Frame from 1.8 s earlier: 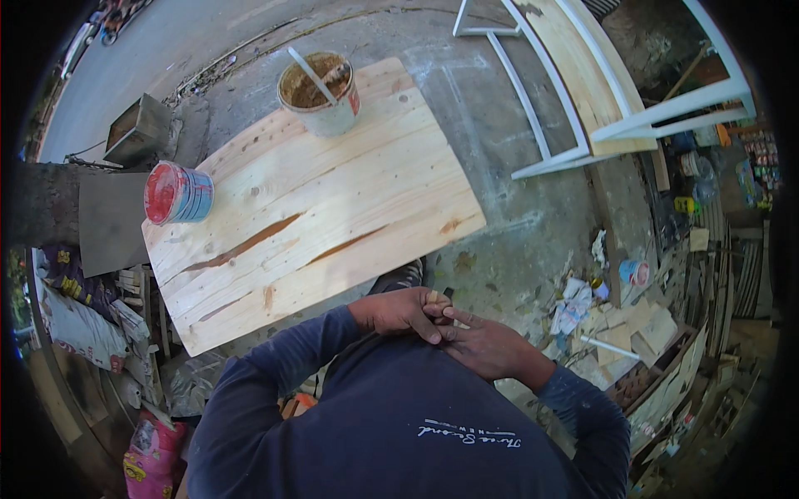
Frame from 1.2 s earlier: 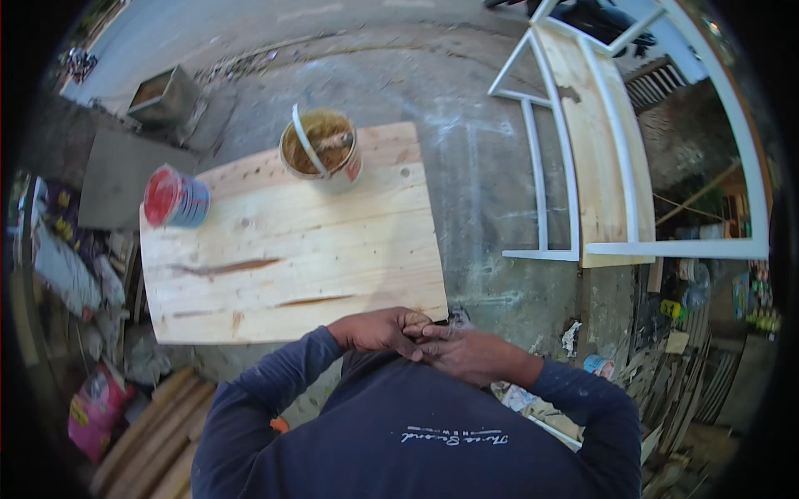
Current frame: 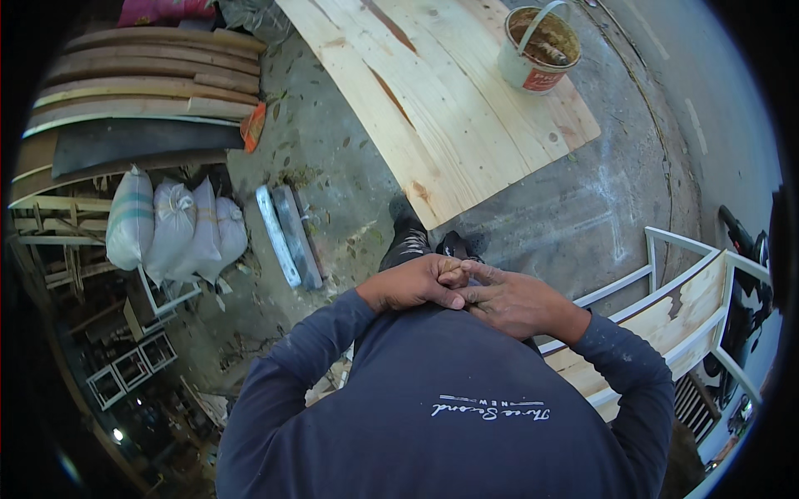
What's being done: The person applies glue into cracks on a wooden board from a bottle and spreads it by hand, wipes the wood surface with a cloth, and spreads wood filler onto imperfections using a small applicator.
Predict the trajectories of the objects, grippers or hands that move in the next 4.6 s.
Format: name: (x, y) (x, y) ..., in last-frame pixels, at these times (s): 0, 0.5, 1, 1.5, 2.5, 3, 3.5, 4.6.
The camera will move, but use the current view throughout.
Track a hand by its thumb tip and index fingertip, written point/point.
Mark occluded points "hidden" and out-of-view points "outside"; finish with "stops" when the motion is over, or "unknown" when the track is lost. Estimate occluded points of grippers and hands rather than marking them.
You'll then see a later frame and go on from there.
white bucket of wood filler: (539, 52) (539, 52) (539, 52) (539, 52) (458, 121) (456, 139) (455, 160) (597, 383)
red and blue bucket: outside outside outside outside outside outside outside (656, 301)
small wooden-handled brush: (552, 52) (552, 52) (552, 52) (552, 52) (500, 110) (467, 147) hidden hidden
small white glue bottle: hidden hidden hidden (383, 7) outside outside hidden hidden
left hand: (463, 308)/(444, 283) (428, 262)/(419, 242) (382, 140)/(384, 123) (383, 6)/(381, 17) outside outside outside (667, 263)/(663, 255)
right hand: (478, 321)/(468, 308) (446, 277)/(433, 263) (390, 161)/(385, 150) (526, 43)/(530, 54) (462, 98)/(461, 122) (462, 130)/(458, 152) (461, 155)/(447, 169) (616, 391)/(614, 401)

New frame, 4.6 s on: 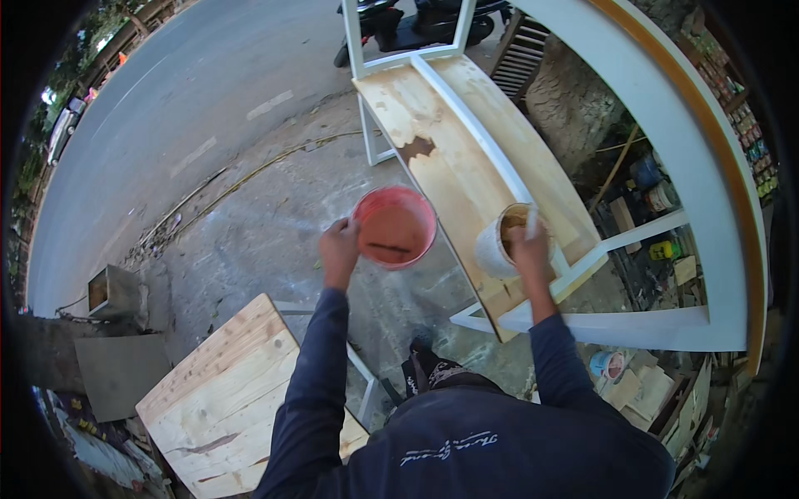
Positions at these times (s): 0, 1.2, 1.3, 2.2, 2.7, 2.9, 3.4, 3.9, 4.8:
red and blue bucket: (393, 227) (468, 186) stops
dark cloth: hidden outside outside outside outside outside outside (617, 486) (321, 431)
left hand: (352, 223)/(349, 224) (442, 176)/(441, 169) (442, 173)/(440, 166) (476, 270)/(476, 252) (484, 374)/(474, 372) (577, 397)/(568, 404) (550, 481)/(542, 464) outside/(499, 493) outside
right hand: (508, 234)/(522, 223) (422, 396)/(420, 403) (405, 403)/(400, 410) (462, 465)/(467, 465) outside (527, 498)/outside outside (619, 477)/(623, 467) (340, 481)/(335, 476)

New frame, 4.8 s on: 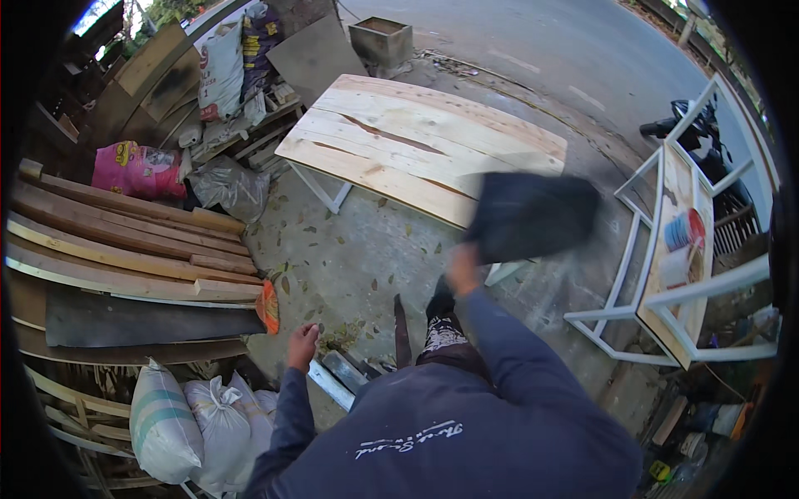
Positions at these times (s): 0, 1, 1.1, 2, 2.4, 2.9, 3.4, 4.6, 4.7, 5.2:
dark cloth: (531, 215) (537, 326) (524, 408) (256, 217) (397, 100) (446, 281) (384, 406) (697, 351) (731, 342) (714, 277)
small white glue bottle: (317, 329) hidden hidden hidden hidden hidden (421, 183) (684, 254) hidden hidden
left hand: (315, 325)/(315, 325) (310, 251)/(306, 261) (303, 220)/(300, 228) (236, 230)/(246, 227) (272, 157)/(275, 167) (328, 142)/(327, 141) (421, 187)/(423, 184) (684, 258)/(677, 257) (690, 244)/(680, 238) (700, 240)/(692, 234)
right hand: (454, 269)/(454, 263) (549, 337)/(555, 325) (542, 412)/(551, 407) (267, 183)/(269, 181) (411, 147)/(412, 140) (379, 313)/(384, 316) (401, 409)/(408, 411) (699, 372)/(696, 370) (730, 364)/(728, 362) (703, 296)/(710, 284)

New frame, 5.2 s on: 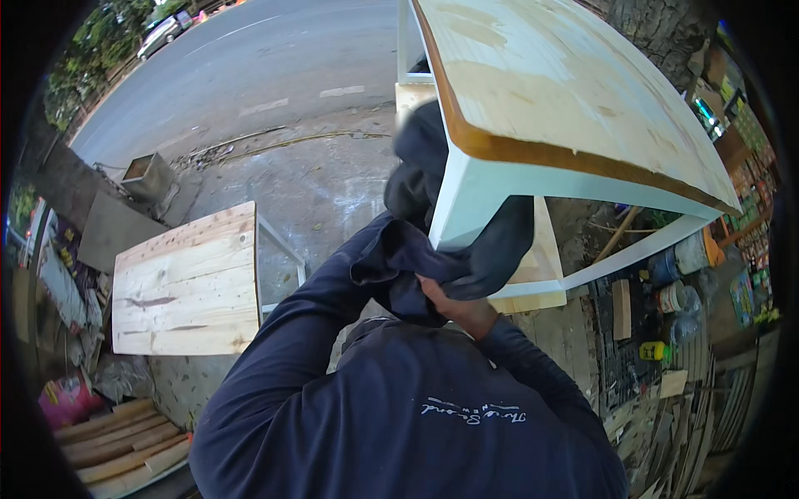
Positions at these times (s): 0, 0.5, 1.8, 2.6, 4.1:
white bucket of wood filler: (453, 227) (454, 226) (209, 298) stops
dark cloth: (449, 237) (484, 304) (498, 230) stops
small wooden-handled brush: hidden hidden (193, 304) (185, 286) (198, 281)
left hand: (439, 182)/(432, 180) (429, 198)/(432, 187) (185, 269)/(193, 279) (200, 357)/(200, 360) (208, 436)/(214, 438)
right hand: (426, 291)/(420, 271) (498, 329)/(497, 314) (338, 325)/(346, 321) (198, 290)/(203, 281) (209, 279)/(216, 277)

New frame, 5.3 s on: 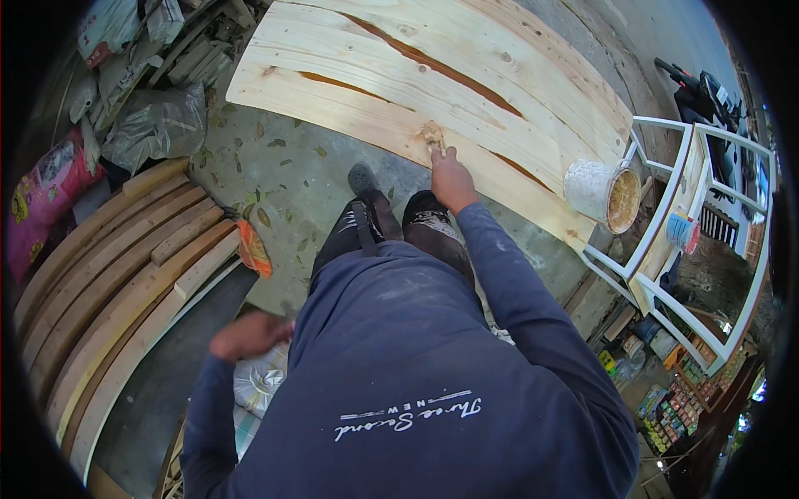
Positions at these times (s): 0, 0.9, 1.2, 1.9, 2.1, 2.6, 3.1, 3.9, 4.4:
small wooden-handled brush: (434, 140) (432, 146) (426, 153) (422, 153) (438, 166) (435, 152) (452, 153) (459, 132) (484, 114)
left hand: (294, 320)/(282, 336) (284, 280)/(317, 293) (286, 278)/(317, 292) (286, 268)/(315, 284) (285, 270)/(315, 286) (292, 267)/(321, 281) (295, 261)/(321, 274) (294, 265)/(320, 279) (292, 259)/(321, 271)
right hand: (441, 168)/(440, 154) (428, 169)/(429, 161) (430, 181)/(428, 172) (425, 180)/(425, 169) (439, 183)/(438, 177) (435, 171)/(435, 167) (459, 171)/(456, 158) (463, 155)/(462, 149) (481, 140)/(484, 128)

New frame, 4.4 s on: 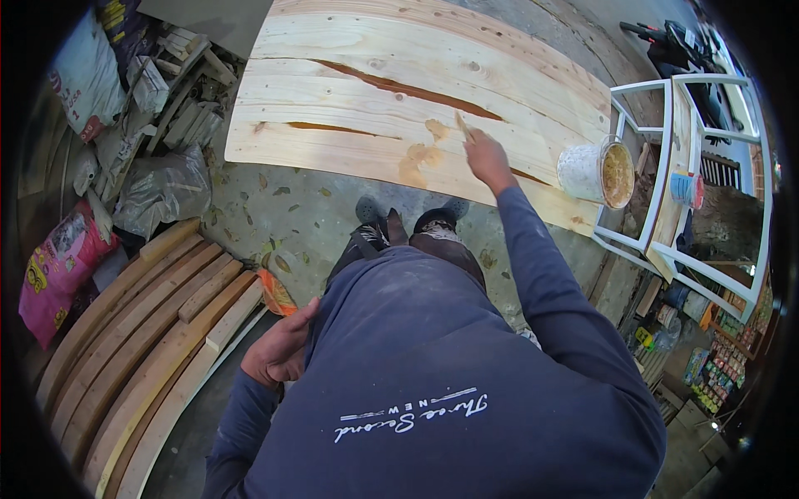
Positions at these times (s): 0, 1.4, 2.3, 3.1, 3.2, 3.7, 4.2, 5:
small wooden-handled brush: (463, 126) (467, 129) (477, 131) (478, 153) (477, 155) (486, 153) (474, 157) (453, 163)
left hand: (311, 297)/(340, 304) (397, 312)/(427, 312) (441, 309)/(467, 303) (444, 308)/(468, 307) (443, 308)/(465, 306) (411, 300)/(426, 305) (369, 298)/(389, 307) (329, 306)/(354, 311)
right hand: (466, 151)/(466, 139) (471, 137)/(468, 133) (494, 147)/(486, 139) (500, 175)/(492, 168) (492, 171)/(484, 162) (494, 170)/(491, 166) (485, 171)/(484, 167) (463, 182)/(460, 174)

